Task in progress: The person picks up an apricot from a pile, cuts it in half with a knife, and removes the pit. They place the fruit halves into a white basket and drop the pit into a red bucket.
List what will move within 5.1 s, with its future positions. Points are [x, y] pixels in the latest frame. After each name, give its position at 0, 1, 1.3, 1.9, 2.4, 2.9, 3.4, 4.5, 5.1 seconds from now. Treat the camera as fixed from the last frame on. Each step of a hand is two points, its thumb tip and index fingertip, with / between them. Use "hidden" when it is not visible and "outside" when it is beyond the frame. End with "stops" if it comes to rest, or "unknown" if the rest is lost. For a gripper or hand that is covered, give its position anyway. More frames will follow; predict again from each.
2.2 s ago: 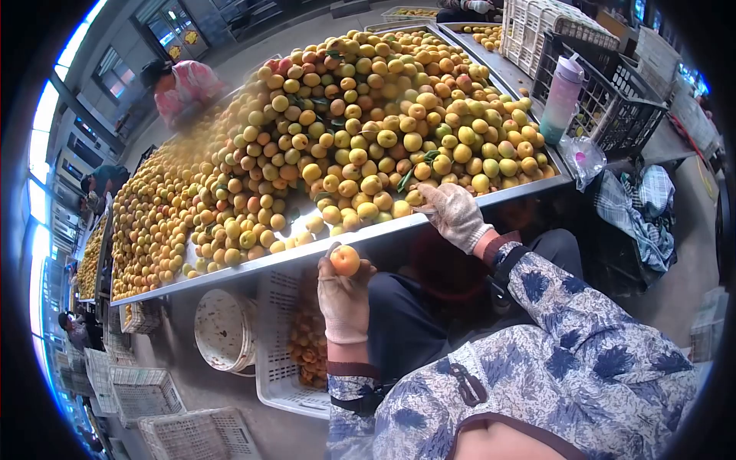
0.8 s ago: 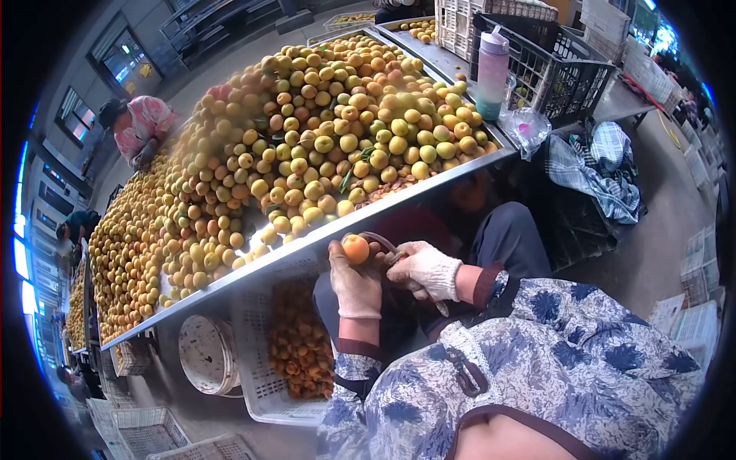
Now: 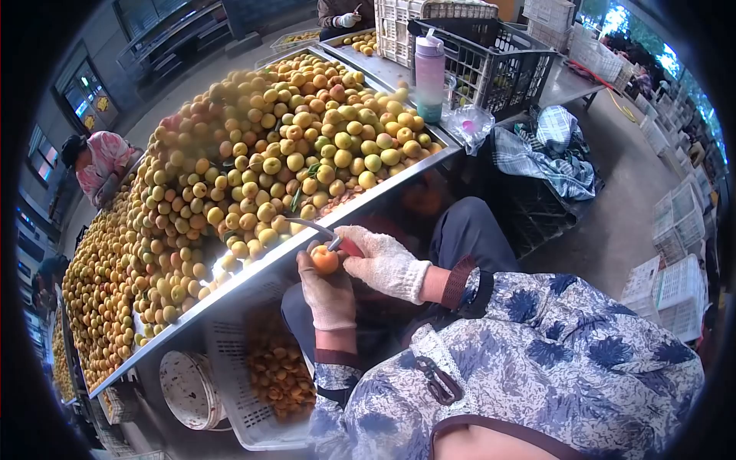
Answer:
orange apricot: [324, 260] [344, 232] [339, 234] [330, 238] [335, 242] [331, 242] [326, 247] [306, 249] [326, 243]
curved knife with red handle: [342, 244] [358, 223] [353, 229] [345, 231] [345, 238] [353, 240] [349, 249] [340, 263] [348, 255]
left hand: [296, 253]/[315, 239] [328, 212]/[340, 216] [325, 216]/[334, 221] [308, 221]/[324, 222] [316, 225]/[329, 230] [305, 226]/[329, 224] [287, 238]/[315, 231] [298, 250]/[312, 239] [303, 242]/[327, 233]
right hand: [346, 261]/[339, 232] [356, 235]/[351, 232] [355, 232]/[352, 218] [343, 236]/[347, 226] [345, 243]/[344, 238] [349, 261]/[351, 260] [358, 260]/[355, 236] [346, 274]/[348, 264] [360, 263]/[360, 247]

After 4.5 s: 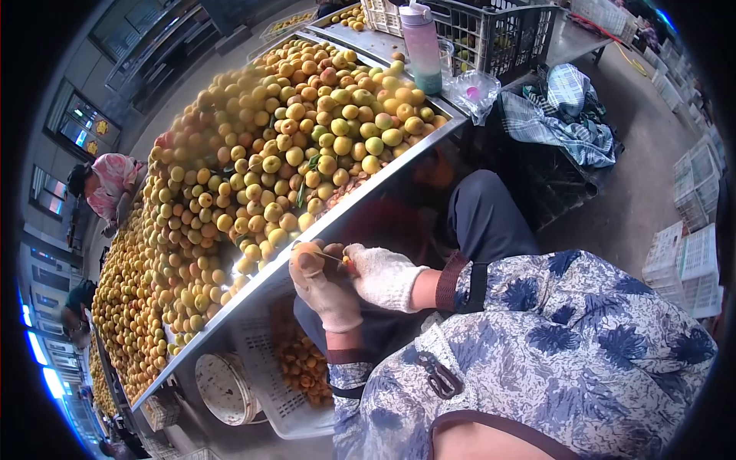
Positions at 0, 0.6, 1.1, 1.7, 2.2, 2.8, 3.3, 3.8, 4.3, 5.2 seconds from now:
orange apricot: [307, 256] [328, 246] [332, 243] [374, 228] [369, 232] [388, 236] [384, 239] [361, 238] [369, 222] [374, 253]
curved knife with red handle: [346, 262] [354, 253] [362, 252] [392, 240] [392, 240] [392, 242] [392, 243] [385, 239] [407, 226] [396, 164]
left hand: [297, 260]/[314, 243] [303, 249]/[329, 234] [316, 244]/[338, 237] [389, 229]/[375, 220] [378, 226]/[369, 221] [406, 240]/[383, 232] [388, 255]/[372, 229] [371, 245]/[367, 235] [357, 232]/[363, 210] [337, 240]/[379, 238]
right hand: [353, 274]/[355, 262] [366, 260]/[365, 243] [371, 258]/[371, 241] [381, 240]/[381, 226] [384, 241]/[380, 227] [388, 251]/[389, 238] [384, 264]/[374, 249] [372, 256]/[347, 225] [380, 202]/[384, 213] [378, 127]/[356, 158]

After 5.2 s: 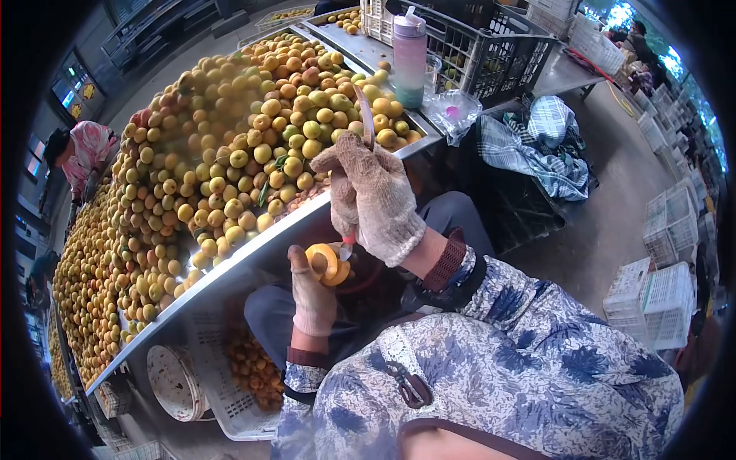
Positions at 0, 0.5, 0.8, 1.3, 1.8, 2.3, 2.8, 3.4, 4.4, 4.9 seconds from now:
orange apricot: [328, 264] [347, 271] [356, 272] [363, 272] [364, 287] [331, 264] [299, 264] [224, 386] hidden hidden
curved knife with red handle: [359, 178] [366, 178] [371, 177] [368, 175] [372, 190] [351, 206] [342, 237] [380, 261] [327, 266] [275, 168]
left hand: [291, 247]/[335, 249] [317, 245]/[349, 246] [330, 249]/[354, 257] [333, 240]/[357, 259] [333, 248]/[370, 270] [302, 243]/[334, 241] [265, 250]/[296, 242] [209, 392]/[213, 382] [145, 332]/[147, 317] [189, 215]/[170, 206]
right hand: [345, 137]/[318, 167] [351, 150]/[325, 178] [360, 145]/[338, 176] [349, 144]/[332, 167] [369, 147]/[358, 179] [323, 210]/[327, 210] [315, 226]/[308, 234] [355, 243]/[358, 245] [319, 283]/[315, 274] [266, 170]/[258, 163]

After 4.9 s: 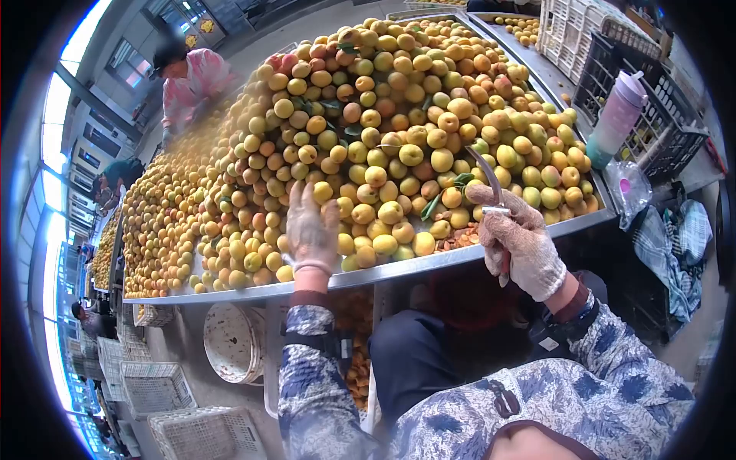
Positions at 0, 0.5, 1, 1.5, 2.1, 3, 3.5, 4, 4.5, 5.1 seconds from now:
curved knife with red handle: [498, 216] [490, 213] [486, 221] [464, 239] [461, 250] [458, 260] [467, 247] [502, 244] [510, 242] [502, 251]
red-blushed apricot: hidden hidden hidden hidden hidden hidden [288, 229] [465, 241] [490, 244] [493, 253]
left hand: [333, 204]/[308, 184] [341, 203]/[335, 186] [274, 250]/[267, 243] [302, 245]/[300, 231] [333, 205]/[309, 202] [322, 204]/[300, 207] [282, 229]/[289, 220] [455, 245]/[458, 227] [492, 246]/[486, 225] [491, 238]/[489, 239]
right hand: [490, 216]/[473, 196] [478, 210]/[469, 201] [472, 219]/[464, 210] [454, 243]/[447, 231] [457, 258]/[449, 239] [453, 268]/[446, 250] [460, 256]/[450, 238] [493, 260]/[489, 214] [505, 250]/[507, 210] [500, 255]/[505, 210]

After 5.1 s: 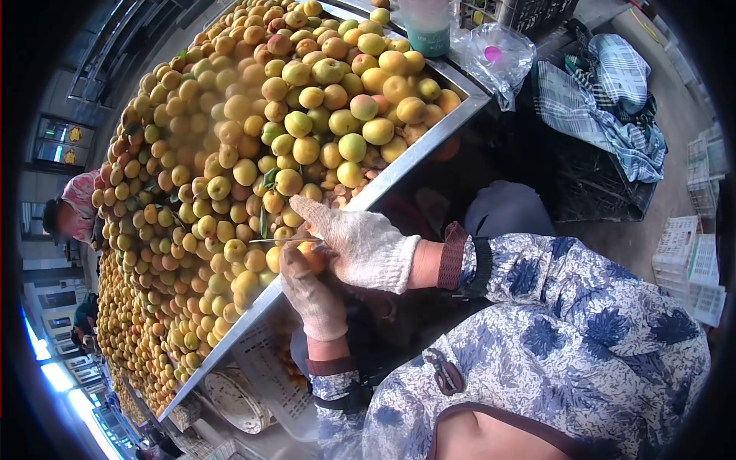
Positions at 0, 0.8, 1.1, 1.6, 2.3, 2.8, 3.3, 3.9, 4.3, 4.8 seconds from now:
curved knife with red handle: [322, 246] [328, 256] [329, 278] [341, 271] [310, 288] [297, 274] [310, 309] [324, 315] [345, 339] [356, 336]
red-blushed apricot: [311, 256] [311, 266] [305, 267] [288, 267] [268, 284] [262, 288] [290, 319] [290, 333] [306, 340] [317, 339]
left hand: [285, 253]/[308, 236] [293, 262]/[308, 252] [276, 257]/[297, 245] [294, 265]/[280, 245] [238, 286]/[255, 262] [255, 286]/[258, 265] [278, 321]/[284, 294] [288, 343]/[293, 308] [317, 340]/[317, 317] [318, 345]/[321, 313]
right hand: [324, 250]/[299, 201] [320, 275]/[309, 250] [332, 313]/[313, 294] [334, 278]/[324, 219] [302, 295]/[286, 255] [300, 287]/[304, 272] [317, 327]/[312, 300] [334, 335]/[326, 299] [351, 354]/[345, 322] [364, 350]/[344, 307]

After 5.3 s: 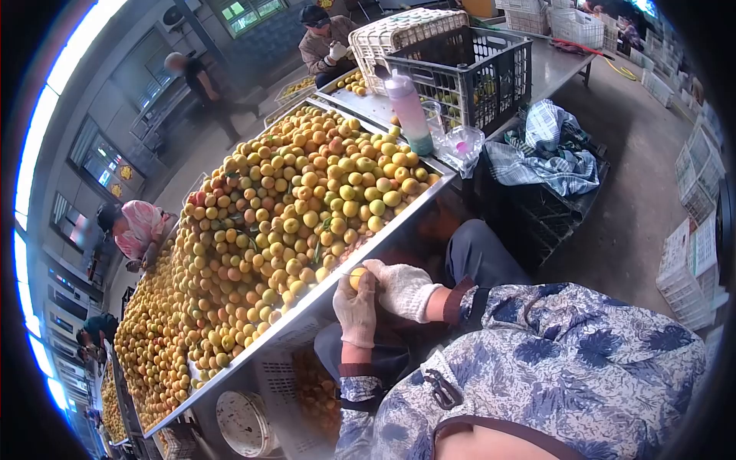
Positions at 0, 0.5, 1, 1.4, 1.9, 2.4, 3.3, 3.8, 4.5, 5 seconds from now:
curved knife with red handle: [369, 282] [369, 284] [376, 282] [373, 286] [370, 299] [380, 228] [381, 230] [387, 244] [380, 276] [402, 298]
red-blushed apricot: [360, 278] [354, 279] [368, 283] [365, 284] [353, 292] [365, 305] [386, 305] [387, 307] [350, 296] [280, 386]
left hand: [368, 274]/[363, 270] [342, 274]/[351, 267] [378, 281]/[367, 273] [369, 288]/[367, 276] [348, 290]/[346, 274] [338, 287]/[362, 285] [359, 280]/[379, 286] [359, 280]/[385, 286] [329, 284]/[338, 276] [278, 381]/[275, 385]
right hand: [377, 286]/[368, 269] [370, 288]/[368, 279] [372, 285]/[372, 278] [375, 297]/[367, 285] [369, 300]/[342, 276] [359, 217]/[353, 220] [363, 207]/[359, 225] [380, 201]/[377, 226] [364, 286]/[366, 279] [392, 306]/[391, 303]

